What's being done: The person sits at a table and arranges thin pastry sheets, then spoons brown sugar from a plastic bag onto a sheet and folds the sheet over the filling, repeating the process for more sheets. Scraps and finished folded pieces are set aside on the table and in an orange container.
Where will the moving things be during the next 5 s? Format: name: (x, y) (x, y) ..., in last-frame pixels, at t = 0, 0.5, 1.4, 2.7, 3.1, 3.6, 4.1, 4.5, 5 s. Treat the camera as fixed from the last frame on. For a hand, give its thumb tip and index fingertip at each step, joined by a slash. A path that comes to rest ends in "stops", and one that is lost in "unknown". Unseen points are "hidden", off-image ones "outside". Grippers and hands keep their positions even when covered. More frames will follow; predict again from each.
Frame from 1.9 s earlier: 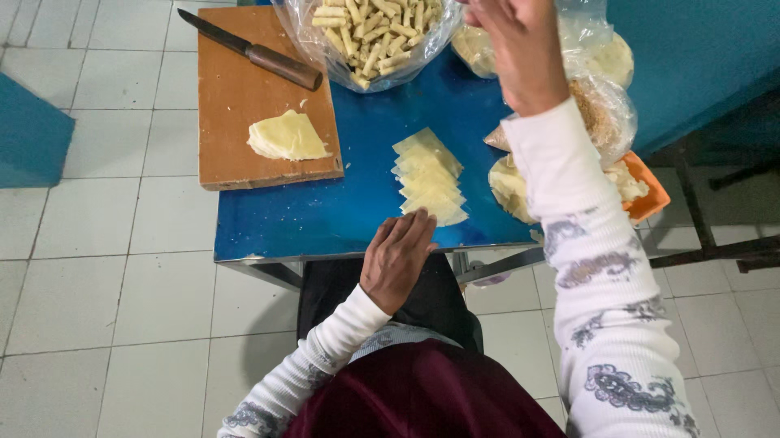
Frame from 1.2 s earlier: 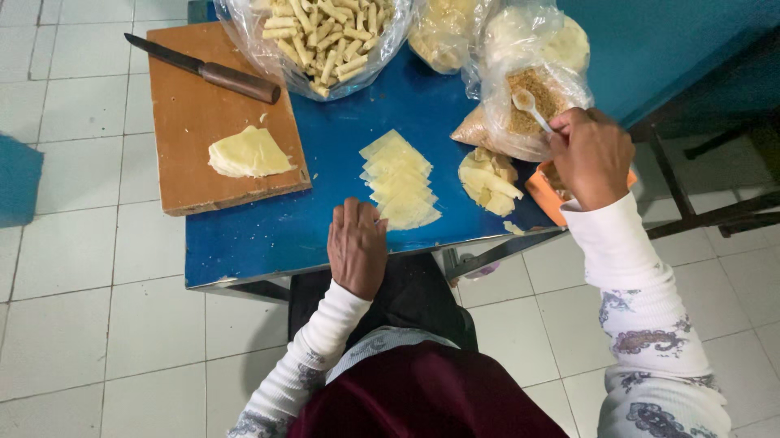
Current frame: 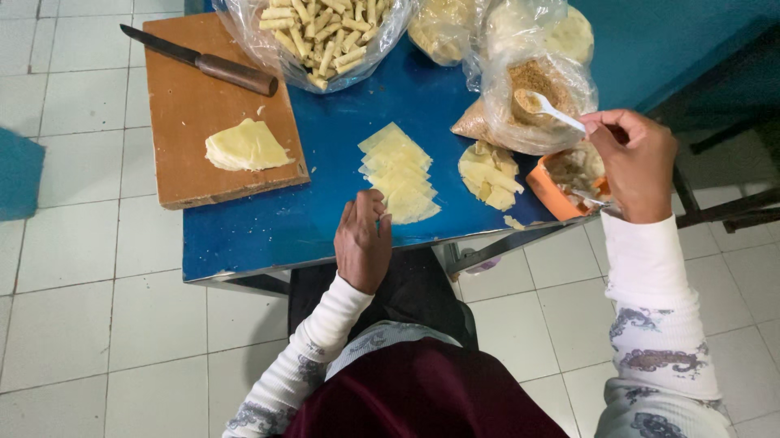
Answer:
white plastic spoon: (551, 111) (429, 201) (556, 100) (533, 118) stops
left hand: (384, 216)/(379, 198) (385, 216)/(370, 187) (402, 219)/(389, 188) (407, 231)/(400, 205) (403, 224)/(405, 210) (404, 233)/(401, 206) (408, 217)/(402, 215) (387, 221)/(399, 202) (382, 221)/(397, 203)
right hand: (591, 124)/(587, 118) (464, 198)/(462, 194) (585, 117)/(586, 116) (426, 217)/(426, 205) (422, 199)/(422, 193) (416, 198)/(415, 192) stops

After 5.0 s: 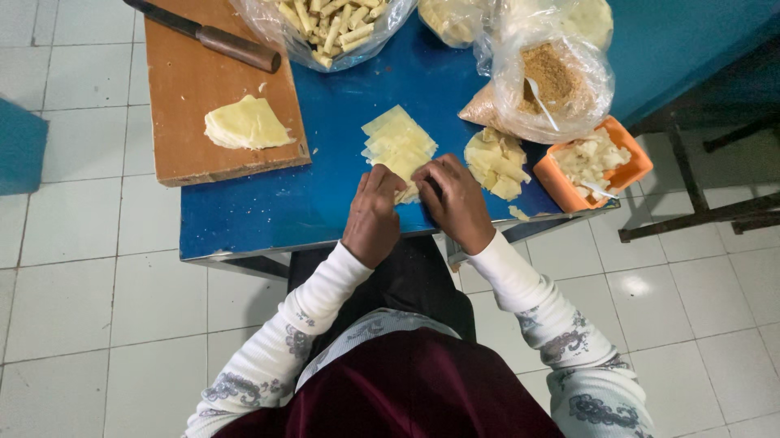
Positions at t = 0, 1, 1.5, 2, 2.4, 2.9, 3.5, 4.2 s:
left hand: (384, 207)/(400, 189) (400, 181)/(402, 183) (400, 181)/(402, 180) (399, 203)/(410, 190) (396, 205)/(404, 193) (398, 204)/(395, 185) (394, 185)/(398, 178) (408, 190)/(399, 184)
right hand: (418, 183)/(420, 178) (420, 200)/(416, 187) (413, 186)/(415, 176) (413, 183)/(416, 179) (409, 182)/(414, 179) (410, 185)/(414, 181) (414, 195)/(416, 188) (415, 191)/(414, 181)

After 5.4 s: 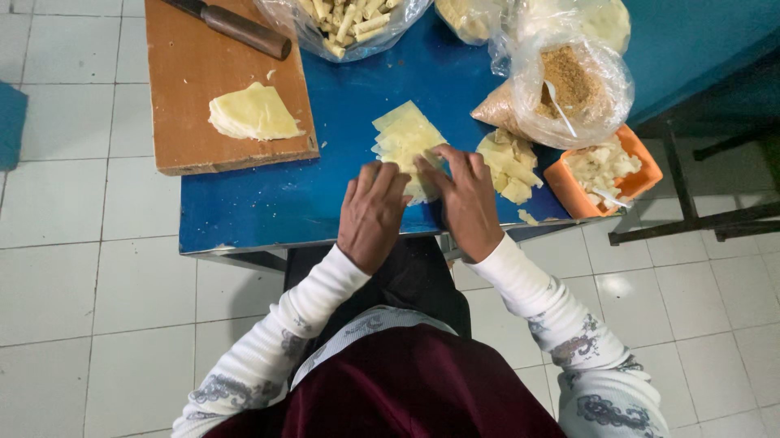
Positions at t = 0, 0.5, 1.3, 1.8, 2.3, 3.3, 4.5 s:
white plastic spoon: (559, 109) (559, 109) (559, 109) (569, 98) (572, 105) (438, 181) (569, 101)
left hand: (408, 204)/(406, 181) (405, 214)/(410, 190) (395, 195)/(381, 182) (394, 188)/(392, 191) (392, 191)/(390, 177) (398, 190)/(389, 169) (402, 193)/(402, 173)
right hand: (439, 183)/(420, 160) (422, 161)/(416, 129) (593, 91)/(592, 90) (590, 120)/(588, 115) (601, 124)/(599, 113) (476, 184)/(469, 180) (444, 189)/(450, 171)

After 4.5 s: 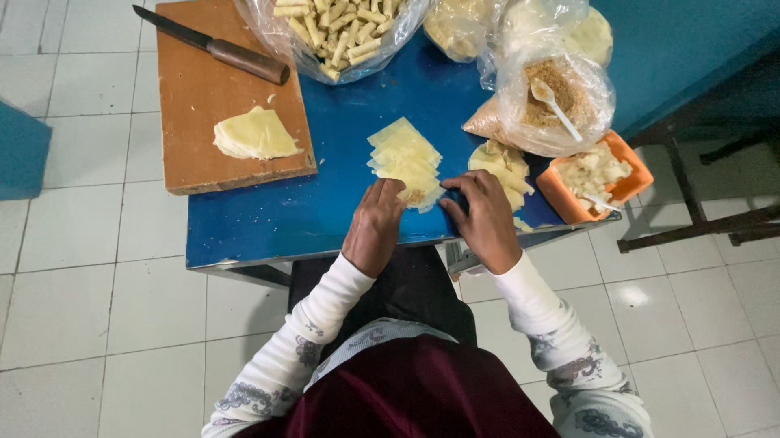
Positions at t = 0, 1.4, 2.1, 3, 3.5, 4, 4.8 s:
thin pastry sheet: (416, 192) (413, 192) (411, 194) (408, 188) (414, 172) (406, 165) hidden
left hand: (401, 206)/(401, 187) (411, 209)/(408, 195) (409, 203)/(405, 194) (405, 187)/(401, 182) (400, 210)/(399, 188) (404, 215)/(406, 189) (391, 201)/(384, 193)
right hand: (443, 201)/(447, 183) (423, 186)/(426, 184) (421, 199)/(417, 186) (416, 191)/(415, 178) (427, 186)/(407, 157) (406, 171)/(391, 138) (564, 106)/(571, 100)

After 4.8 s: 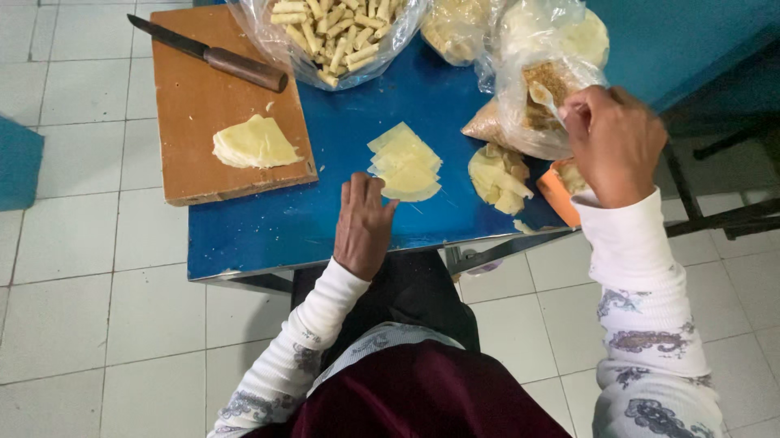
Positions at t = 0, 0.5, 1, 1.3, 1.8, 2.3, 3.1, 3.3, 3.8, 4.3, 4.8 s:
white plastic spoon: (553, 108) (550, 117) (554, 114) (555, 112) (430, 182) (433, 185) (570, 118) stops
left hand: (391, 205)/(383, 197) (387, 194)/(380, 187) (388, 184)/(388, 185) (391, 190)/(385, 169) (391, 191)/(382, 166) (395, 189)/(391, 166) (403, 201)/(404, 172) (405, 203)/(408, 175) (409, 204)/(407, 180) (402, 182)/(403, 179) (407, 193)/(404, 179)
right hand: (561, 107)/(569, 101) (568, 128)/(576, 127) (578, 120)/(576, 114) (587, 127)/(579, 119) (456, 185)/(452, 179) (470, 192)/(463, 184) (439, 189)/(445, 181) (437, 185)/(440, 180) (426, 188)/(427, 182) (422, 172)/(424, 170) (419, 186)/(419, 176)

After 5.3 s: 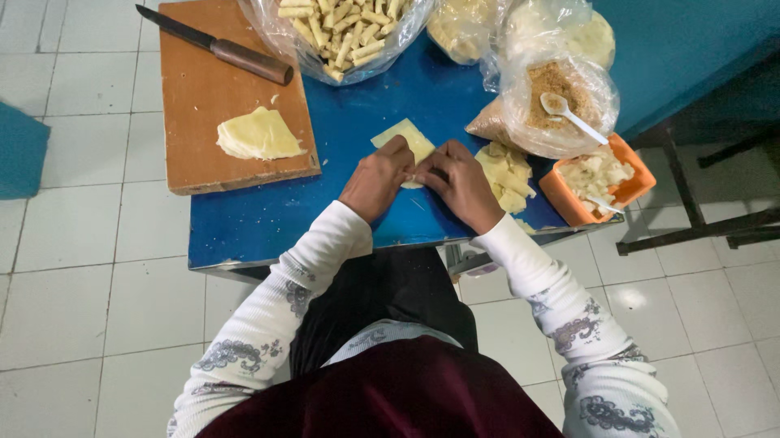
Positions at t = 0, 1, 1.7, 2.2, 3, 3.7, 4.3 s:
white plastic spoon: (574, 118) (574, 118) (574, 118) (574, 118) (572, 102) (575, 112) (437, 174)
thin pastry sheet: (411, 172) (415, 166) (416, 144) hidden hidden hidden hidden
left hand: (410, 174)/(410, 166) (401, 191)/(403, 170) (396, 204)/(410, 177) (390, 206)/(411, 175) (394, 174)/(388, 170) (391, 172)/(393, 168) (393, 175)/(388, 155)
right hand: (420, 177)/(423, 170) (427, 181)/(419, 162) (418, 143)/(412, 107) outside (592, 116)/(591, 115) (597, 120)/(597, 116) (460, 174)/(458, 170)

